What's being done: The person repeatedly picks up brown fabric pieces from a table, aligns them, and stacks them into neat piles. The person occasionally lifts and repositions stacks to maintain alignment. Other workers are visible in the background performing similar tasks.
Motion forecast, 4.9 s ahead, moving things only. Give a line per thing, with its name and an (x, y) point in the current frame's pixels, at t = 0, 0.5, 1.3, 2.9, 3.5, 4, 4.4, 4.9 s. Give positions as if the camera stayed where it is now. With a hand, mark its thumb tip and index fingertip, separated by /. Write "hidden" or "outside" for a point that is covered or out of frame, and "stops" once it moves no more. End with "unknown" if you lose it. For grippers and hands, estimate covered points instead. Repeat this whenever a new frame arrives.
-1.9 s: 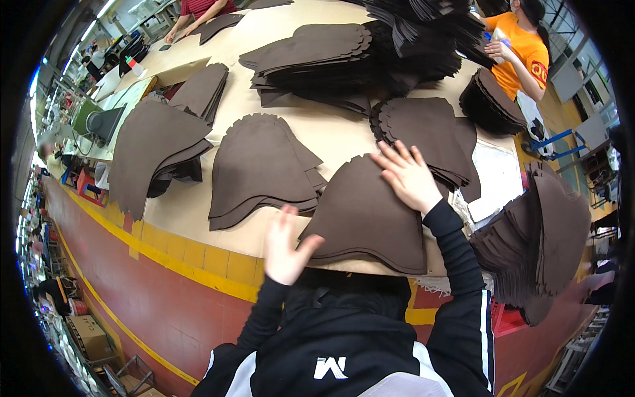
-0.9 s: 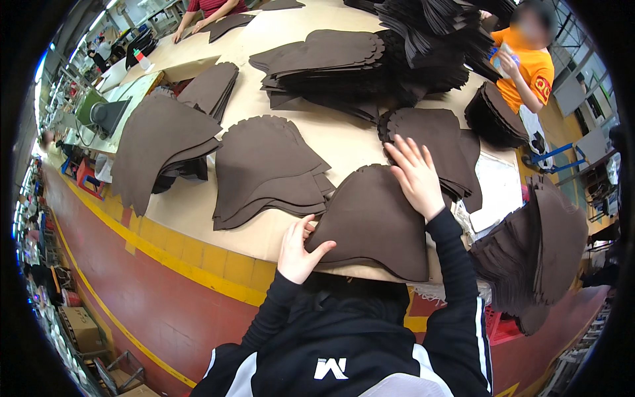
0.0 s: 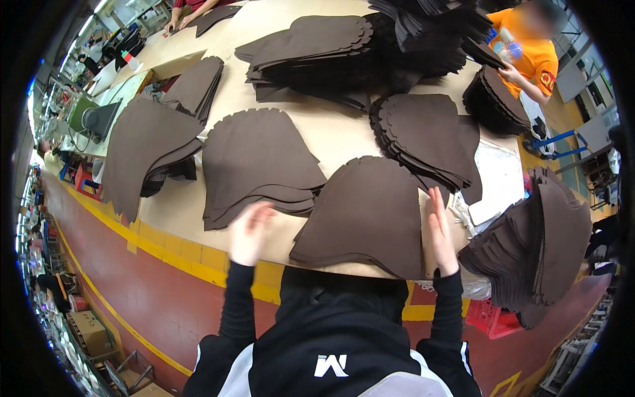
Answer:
brown bell-shaped fabric piece: hidden hidden hidden (368, 222) (306, 174) (259, 170) (259, 170) hidden
brown bell-shaped fabric piece: hidden hidden hidden hidden (376, 218) (376, 218) (356, 225) (235, 171)
left hand: (272, 216)/(269, 203) (316, 240)/(318, 220) (302, 227)/(297, 220) (314, 245)/(306, 228) (243, 202)/(238, 184) (320, 244)/(306, 218) (323, 230)/(319, 222) (220, 187)/(211, 184)
right hand: (426, 217)/(435, 190) (395, 217)/(415, 181) (381, 184)/(370, 163) (377, 199)/(364, 180) (384, 257)/(369, 241) (390, 173)/(380, 154) (436, 222)/(428, 200) (345, 157)/(352, 125)

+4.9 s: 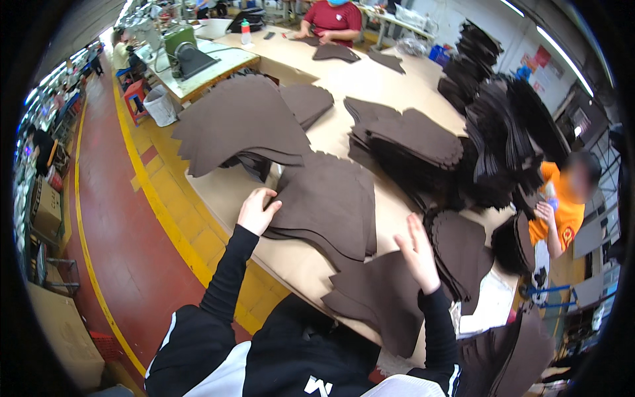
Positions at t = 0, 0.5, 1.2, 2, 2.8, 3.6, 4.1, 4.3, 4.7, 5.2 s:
stack of brown fabric pieces: (322, 206) (330, 210) (364, 192) (341, 194) (325, 219) (571, 300) (532, 359) stops
brown bell-shaped fabric piece: (385, 293) (385, 293) (385, 293) (385, 293) (385, 293) (385, 293) (385, 293) (391, 292) (392, 292) (375, 281)
left hand: (279, 203)/(272, 194) (305, 196)/(285, 187) (338, 184)/(330, 164) (319, 208)/(298, 154) (299, 209)/(295, 185) (322, 190)/(331, 172) (331, 255)/(338, 242) (341, 290)/(342, 262) (348, 284)/(348, 267) (324, 261)/(322, 252)
right hand: (396, 239)/(411, 217) (361, 214)/(361, 210) (390, 217)/(394, 200) (373, 223)/(381, 204) (349, 242)/(364, 196) (531, 333)/(539, 325) (525, 360)/(528, 354) (515, 376)/(516, 362) (503, 360)/(491, 347) (419, 286)/(426, 266)

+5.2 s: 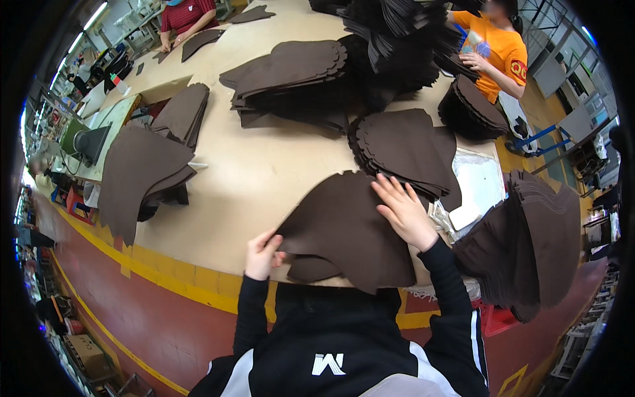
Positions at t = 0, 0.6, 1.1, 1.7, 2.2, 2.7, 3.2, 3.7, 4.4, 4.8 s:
brown bell-shaped fabric piece: (339, 224) (255, 188) hidden hidden hidden hidden hidden hidden hidden hidden
brown bell-shaped fabric piece: hidden (354, 233) (254, 184) (247, 181) hidden hidden hidden hidden hidden hidden
brown bell-shaped fabric piece: hidden hidden (355, 228) (346, 228) (248, 188) (248, 188) hidden hidden hidden hidden
brown bell-shaped fabric piece: hidden hidden hidden hidden (353, 235) (352, 229) (245, 185) (245, 185) hidden hidden
brown bell-shaped fabric piece: hidden hidden hidden hidden hidden hidden (348, 230) (357, 228) (245, 184) (245, 184)
left hand: (278, 235)/(275, 227) (316, 259)/(298, 239) (218, 214)/(206, 202) (297, 235)/(287, 223) (283, 235)/(272, 219) (301, 230)/(295, 224) (231, 221)/(222, 207) (314, 245)/(299, 220) (230, 219)/(215, 202) (315, 247)/(304, 234)
right hand: (380, 208)/(375, 184) (355, 222)/(342, 203) (362, 267)/(345, 252) (385, 224)/(375, 201) (362, 209)/(351, 191) (369, 263)/(357, 248) (362, 205)/(351, 186) (387, 236)/(377, 217) (343, 232)/(330, 212) (374, 230)/(362, 213)

